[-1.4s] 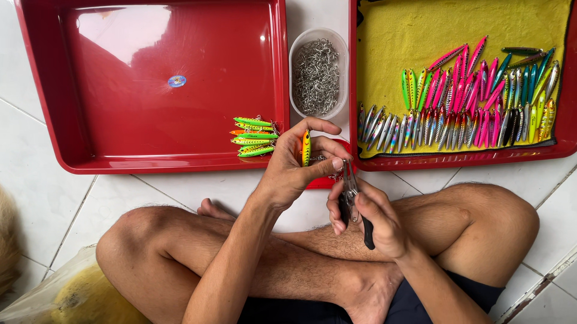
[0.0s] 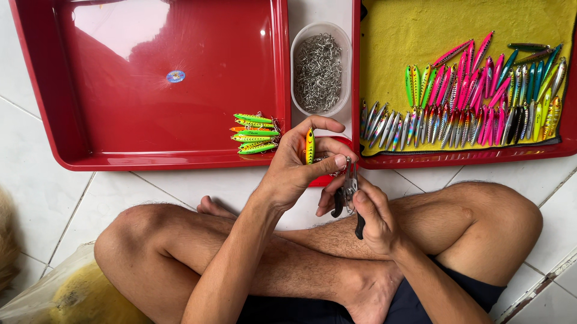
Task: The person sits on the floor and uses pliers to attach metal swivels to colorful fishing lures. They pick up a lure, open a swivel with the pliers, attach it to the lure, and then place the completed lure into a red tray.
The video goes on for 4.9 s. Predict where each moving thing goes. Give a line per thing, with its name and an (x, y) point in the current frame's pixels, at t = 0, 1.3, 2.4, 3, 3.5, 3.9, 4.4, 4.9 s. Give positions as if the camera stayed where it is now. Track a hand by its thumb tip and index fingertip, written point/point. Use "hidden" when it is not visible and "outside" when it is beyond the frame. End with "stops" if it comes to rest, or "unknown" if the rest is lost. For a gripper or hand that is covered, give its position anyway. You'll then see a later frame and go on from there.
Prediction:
metal pliers with black handles: (351, 193) (350, 187) (368, 161) (354, 164) (353, 167) (353, 166) (352, 156) (354, 155)
green, yellow and orange fishing lure: (310, 146) (311, 142) (335, 130) (342, 142) (338, 142) (330, 146) stops
small metal swivel: (348, 160) (349, 155) (365, 122) (351, 134) (348, 134) stops
left hand: (352, 164)/(346, 126) (347, 143)/(347, 123) (341, 139)/(336, 99) (350, 150)/(347, 134) (343, 147)/(344, 133) (340, 140)/(344, 128) stops
right hand: (356, 191)/(324, 190) (355, 186)/(329, 192) (375, 156)/(349, 162) (358, 161)/(337, 173) (356, 161)/(335, 174) (357, 161)/(334, 174) (360, 162)/(343, 172) (360, 164)/(353, 164)

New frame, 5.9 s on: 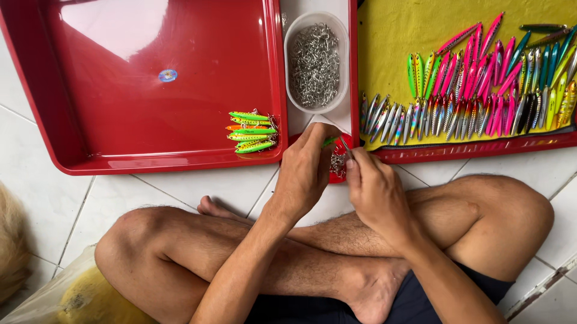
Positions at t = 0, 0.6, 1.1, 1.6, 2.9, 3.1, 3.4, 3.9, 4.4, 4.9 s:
metal pliers with black handles: (348, 151) (350, 172) (363, 165) (365, 185) (387, 190) (384, 189) (376, 186) (375, 158) (376, 157) (380, 161)
green, yellow and orange fishing lure: (327, 142) (329, 141) (292, 128) (285, 125) (318, 154) (306, 145) (311, 146) (331, 152) (332, 152) (322, 147)
small metal swivel: hidden hidden hidden hidden (347, 170) (344, 166) (335, 160) (340, 159) (346, 158) (353, 157)
left hand: (331, 144)/(336, 136) (336, 144)/(342, 138) (298, 130)/(309, 111) (291, 121)/(302, 106) (313, 171)/(338, 128) (317, 153)/(320, 119) (319, 154)/(320, 124) (327, 170)/(337, 115) (328, 172)/(337, 117) (347, 167)/(342, 107)
right hand: (351, 160)/(348, 160) (352, 158)/(330, 174) (359, 171)/(353, 162) (351, 192)/(359, 176) (384, 183)/(375, 195) (381, 184)/(372, 186) (375, 185)/(365, 177) (350, 172)/(351, 154) (348, 168)/(357, 154) (357, 163)/(369, 152)

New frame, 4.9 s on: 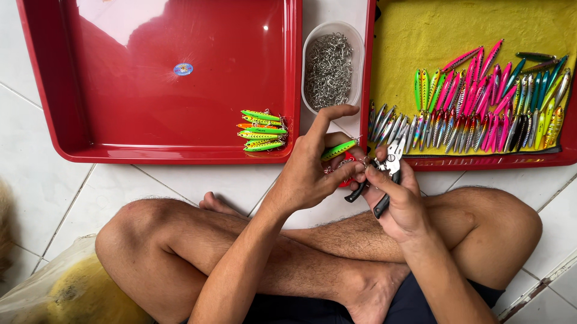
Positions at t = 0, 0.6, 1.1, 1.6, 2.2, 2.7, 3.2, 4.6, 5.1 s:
metal pliers with black handles: (389, 167) (368, 191) (364, 190) (360, 186) (360, 188) (362, 189) (359, 184) (367, 171) (359, 173)
green, yellow and orange fishing lure: (339, 149) (328, 143) (329, 144) (317, 146) (325, 151) (321, 148) (321, 147) (338, 134) (342, 132)
small metal swivel: (365, 162) (355, 159) (359, 157) (357, 153) (357, 155) (359, 153) (358, 151) (370, 132) (358, 141)
left hand: (361, 170)/(362, 112) (352, 157)/(338, 103) (359, 165)/(341, 104) (357, 164)/(337, 104) (355, 164)/(342, 115) (357, 160)/(340, 111) (354, 159)/(335, 111) (333, 147)/(339, 137) (350, 148)/(345, 133)
right hand: (367, 168)/(378, 158) (367, 204)/(345, 194) (360, 199)/(342, 196) (360, 191)/(339, 190) (365, 190)/(335, 195) (368, 188)/(339, 199) (362, 189)/(334, 191) (373, 163)/(350, 172) (363, 170)/(341, 179)

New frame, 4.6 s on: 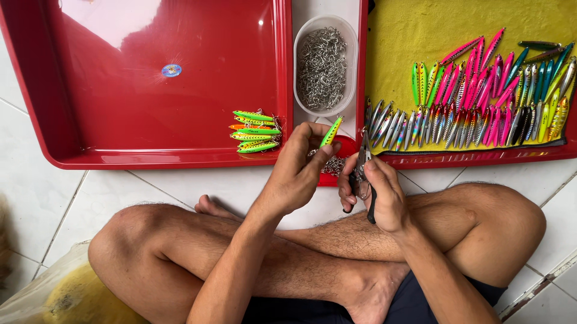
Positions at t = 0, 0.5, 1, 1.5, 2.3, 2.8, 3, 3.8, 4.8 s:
metal pliers with black handles: (362, 171) (354, 173) (351, 172) (351, 172) (350, 172) (350, 173) (349, 173) (357, 170) (348, 158)
green, yellow and orange fishing lure: (331, 133) (334, 131) (339, 136) (340, 136) (337, 137) (337, 139) (337, 140) (337, 145) (335, 138)
small metal swivel: (364, 131) (352, 140) (347, 146) hidden hidden hidden hidden (347, 159) hidden
left hand: (326, 146)/(333, 136) (343, 148)/(338, 132) (346, 152)/(345, 142) (347, 152)/(346, 142) (341, 151)/(340, 138) (339, 153)/(340, 144) (341, 154)/(342, 145) (335, 159)/(339, 149) (331, 150)/(338, 137)
right hand: (368, 162)/(345, 172) (357, 170)/(336, 180) (352, 169)/(331, 183) (351, 168)/(332, 185) (350, 170)/(332, 186) (349, 171)/(331, 189) (350, 172)/(333, 192) (360, 172)/(353, 188) (349, 169)/(352, 160)

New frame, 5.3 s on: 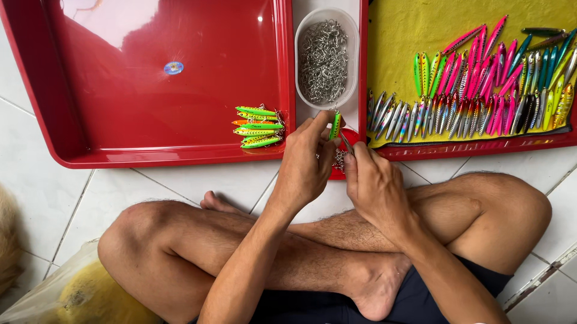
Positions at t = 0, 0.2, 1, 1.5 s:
metal pliers with black handles: (349, 147) (354, 171) (365, 163) (366, 163)
green, yellow and orange fishing lure: (335, 127) (338, 124) (251, 101) (260, 113)
left hand: (331, 139)/(338, 124) (335, 135)/(342, 119) (252, 125)/(246, 110) (246, 119)/(254, 112)
right hand: (349, 152)/(349, 161) (357, 153)/(335, 177) (365, 154)/(346, 164) (366, 153)/(345, 162)

